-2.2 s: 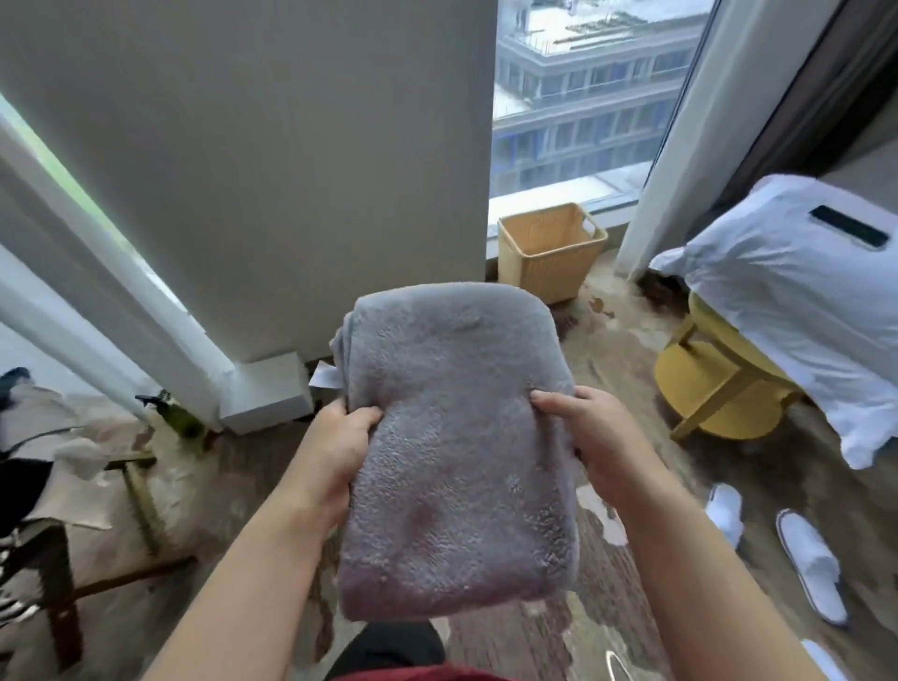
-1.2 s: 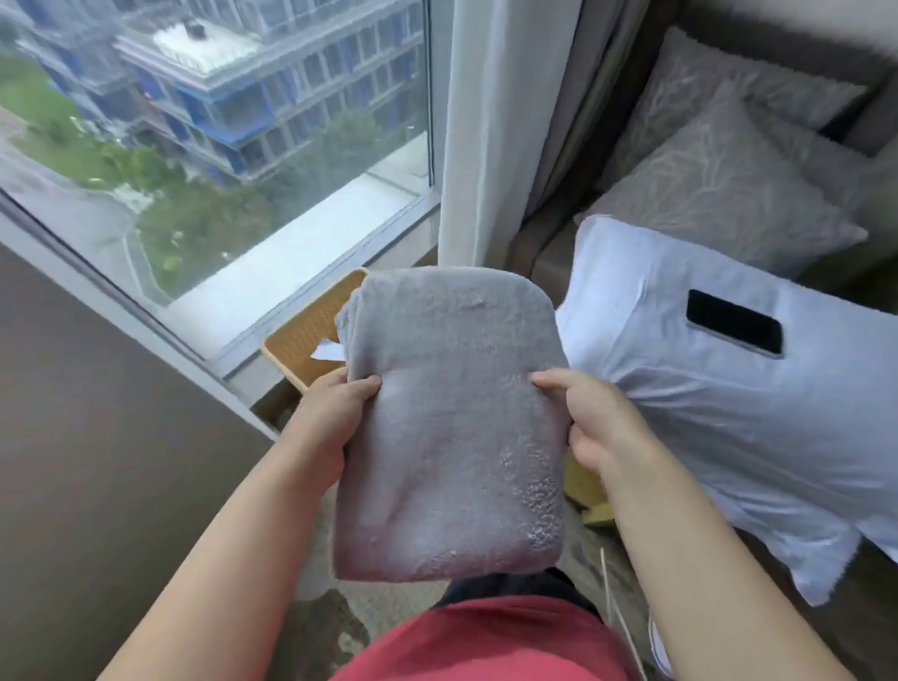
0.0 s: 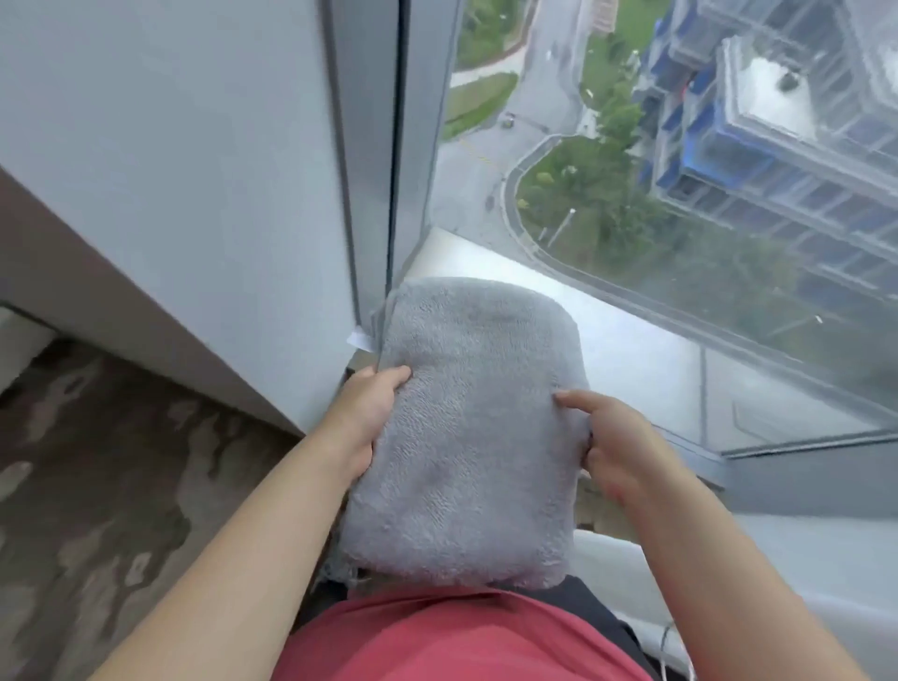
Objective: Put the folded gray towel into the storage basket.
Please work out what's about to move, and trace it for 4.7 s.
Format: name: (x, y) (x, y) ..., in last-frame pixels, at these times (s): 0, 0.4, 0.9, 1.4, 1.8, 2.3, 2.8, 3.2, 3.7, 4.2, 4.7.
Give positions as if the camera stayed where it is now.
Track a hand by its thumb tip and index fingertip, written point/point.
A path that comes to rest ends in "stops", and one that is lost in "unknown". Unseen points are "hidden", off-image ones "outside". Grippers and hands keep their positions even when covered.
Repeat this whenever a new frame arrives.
folded light gray towel: (470, 433) (466, 507) (487, 469) (431, 462) stops
left hand: (411, 369)/(419, 365) (416, 494)/(404, 489) (435, 472)/(429, 477) (414, 470)/(408, 472) (415, 472)/(392, 475) (442, 477)/(399, 458) (442, 466)/(401, 459) (461, 498)/(432, 485) (464, 507)/(447, 504) (452, 448)/(460, 457) outside
right hand: (547, 400)/(541, 407) (497, 443)/(495, 446) (484, 426)/(481, 416) (433, 438)/(425, 418) (446, 442)/(438, 422) (435, 462)/(410, 430) (429, 460)/(417, 427) (460, 463)/(459, 439) (468, 465)/(468, 450) (468, 416)/(474, 420) (560, 464)/(592, 461)

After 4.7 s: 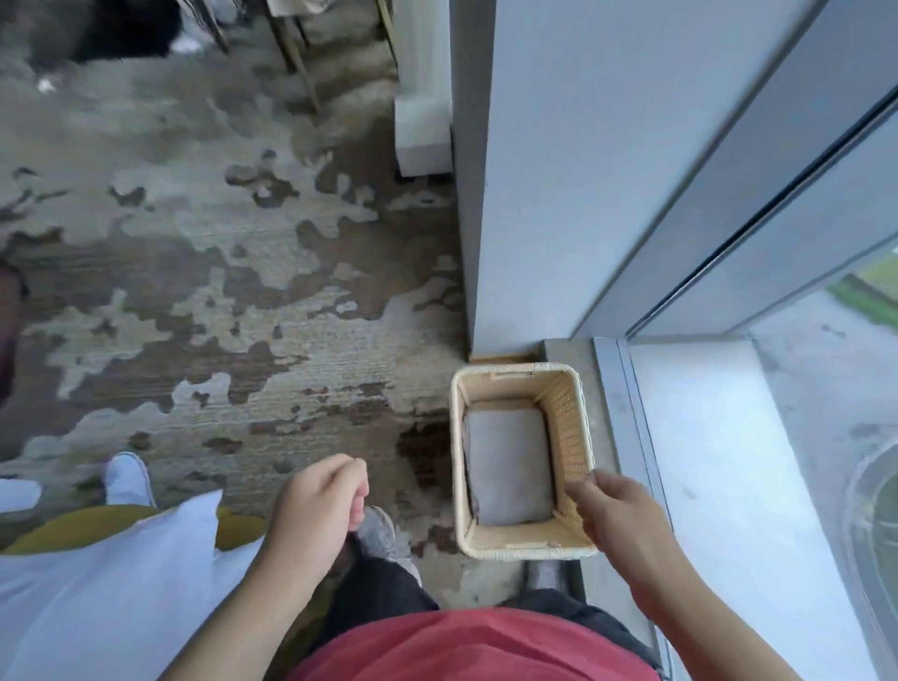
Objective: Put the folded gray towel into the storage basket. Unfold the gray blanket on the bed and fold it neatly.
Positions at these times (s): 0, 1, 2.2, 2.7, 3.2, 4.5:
left hand: (356, 470)/(354, 503) outside outside outside outside outside
right hand: (561, 481)/(585, 509) outside outside outside outside outside

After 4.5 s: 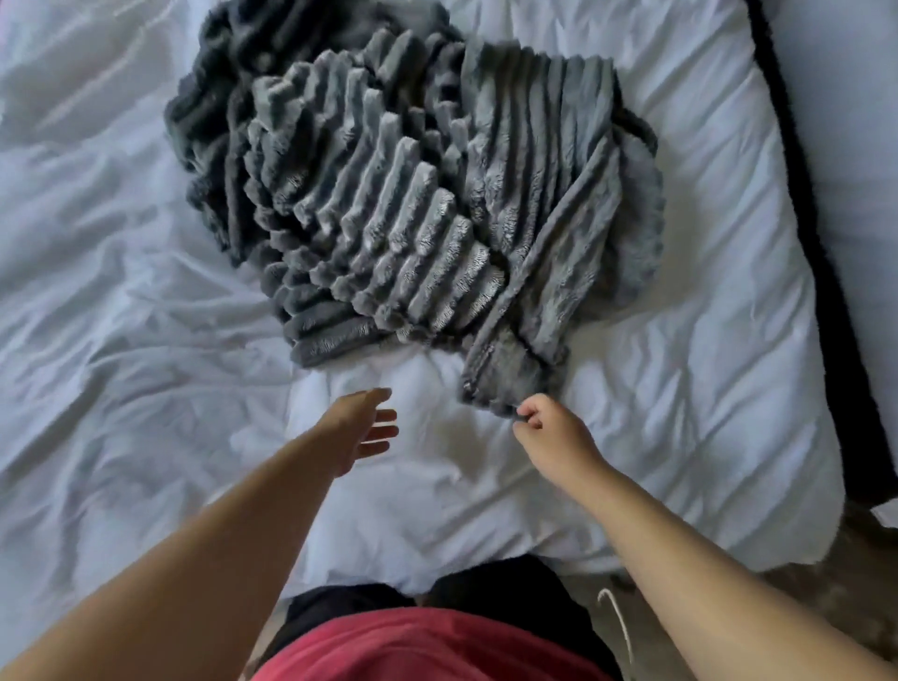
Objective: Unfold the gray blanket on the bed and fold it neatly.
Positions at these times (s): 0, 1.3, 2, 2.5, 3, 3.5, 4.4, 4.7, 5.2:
dark gray ribbed blanket: (418, 197) (483, 172) (449, 175) (478, 191) (437, 179) (501, 181) (482, 200) (448, 204) (459, 232)

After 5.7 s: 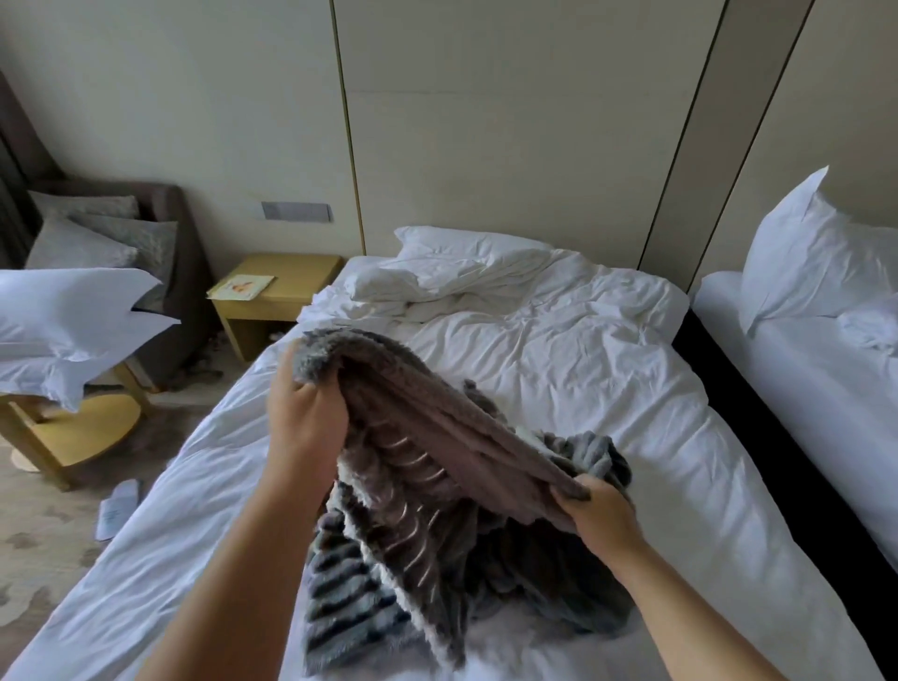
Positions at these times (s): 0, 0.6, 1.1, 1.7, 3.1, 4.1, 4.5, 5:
dark gray ribbed blanket: (449, 498) (439, 505) (417, 540) (415, 519) (422, 596) outside (466, 260) (486, 530)
left hand: (331, 352)/(360, 332) (381, 387)/(406, 388) (484, 517)/(499, 455) (354, 493)/(355, 467) (383, 666)/(368, 672) outside (363, 297)/(333, 268) outside
right hand: (551, 484)/(554, 506) (485, 536)/(478, 476) (433, 488)/(436, 497) (535, 556)/(547, 561) (486, 640)/(486, 655) outside (568, 331)/(587, 326) outside

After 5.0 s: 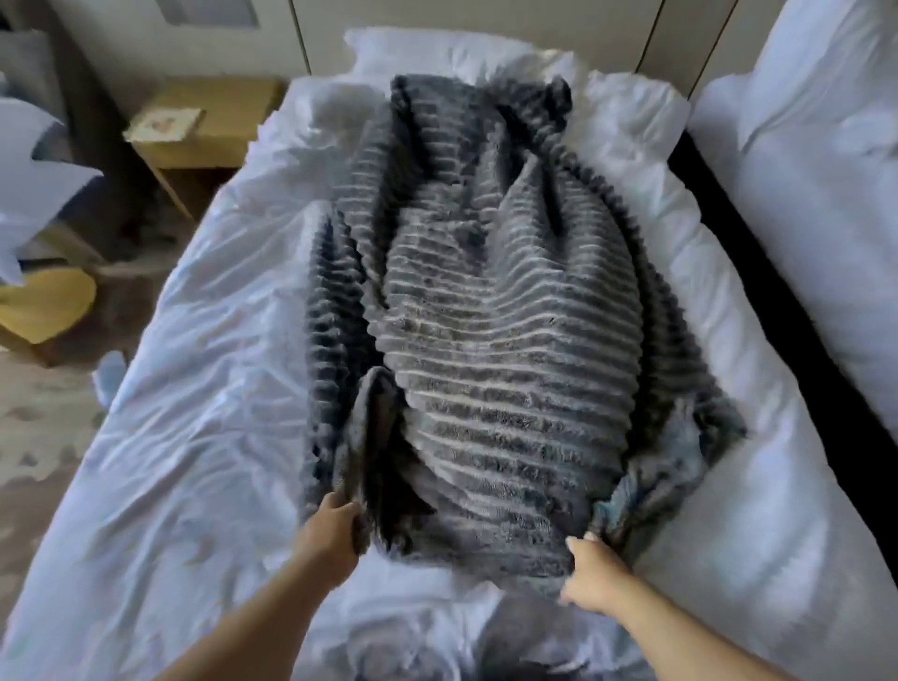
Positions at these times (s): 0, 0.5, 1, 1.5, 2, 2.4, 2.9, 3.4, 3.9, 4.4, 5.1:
dark gray ribbed blanket: (498, 337) (496, 340) (500, 346) (505, 300) (504, 351) (519, 342) (537, 325) (577, 307) (745, 267) (747, 266) (613, 296)
left hand: (353, 533)/(363, 526) (348, 557)/(353, 554) (326, 551)/(319, 519) (287, 367)/(305, 308) (382, 413)/(384, 371) (427, 447)/(418, 383) (381, 555)/(406, 534) (529, 323)/(570, 314) outside/(887, 71) outside/(666, 105) (655, 47)/(655, 157)
right hand: (556, 608)/(562, 575) (579, 563)/(590, 584) (600, 536)/(603, 538) (640, 377)/(628, 356) (640, 569)/(655, 588) (596, 528)/(597, 499) (544, 583)/(547, 547) (666, 331)/(645, 333) outside unknown

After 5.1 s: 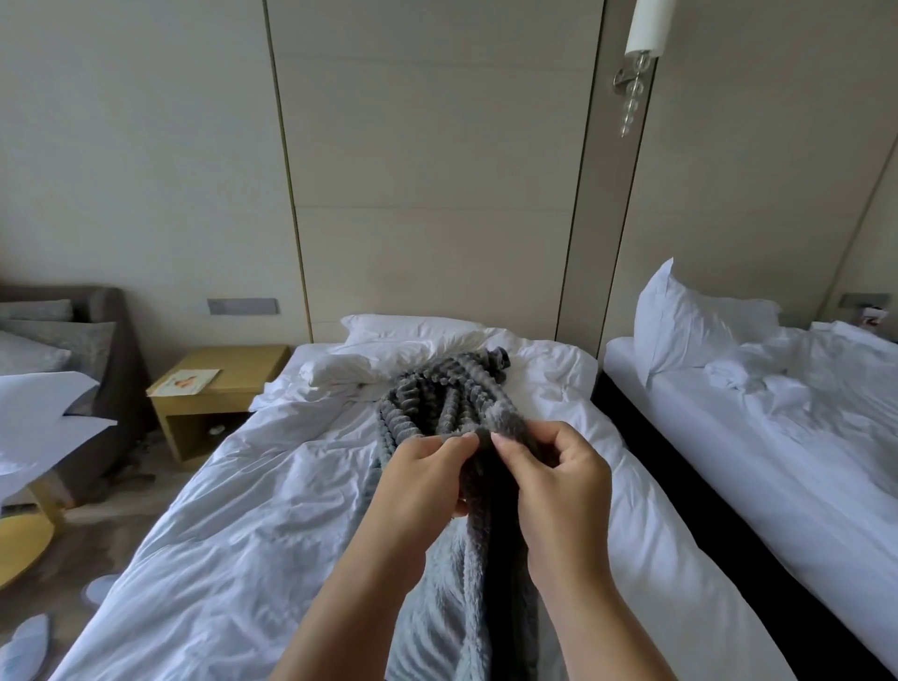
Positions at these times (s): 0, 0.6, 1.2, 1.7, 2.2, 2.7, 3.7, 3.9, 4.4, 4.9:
dark gray ribbed blanket: (470, 527) (439, 550) (414, 576) (411, 574) (425, 552) (427, 561) (436, 607) (434, 632) (442, 426) (457, 195)
left hand: (471, 433)/(484, 464) (440, 431)/(453, 469) (193, 577)/(205, 572) unknown
right hand: (495, 432)/(500, 427) (457, 485)/(440, 439) outside outside (577, 571)/(560, 574) (586, 591)/(580, 596) (475, 656)/(481, 662) outside (490, 369)/(490, 374) (639, 98)/(649, 101)

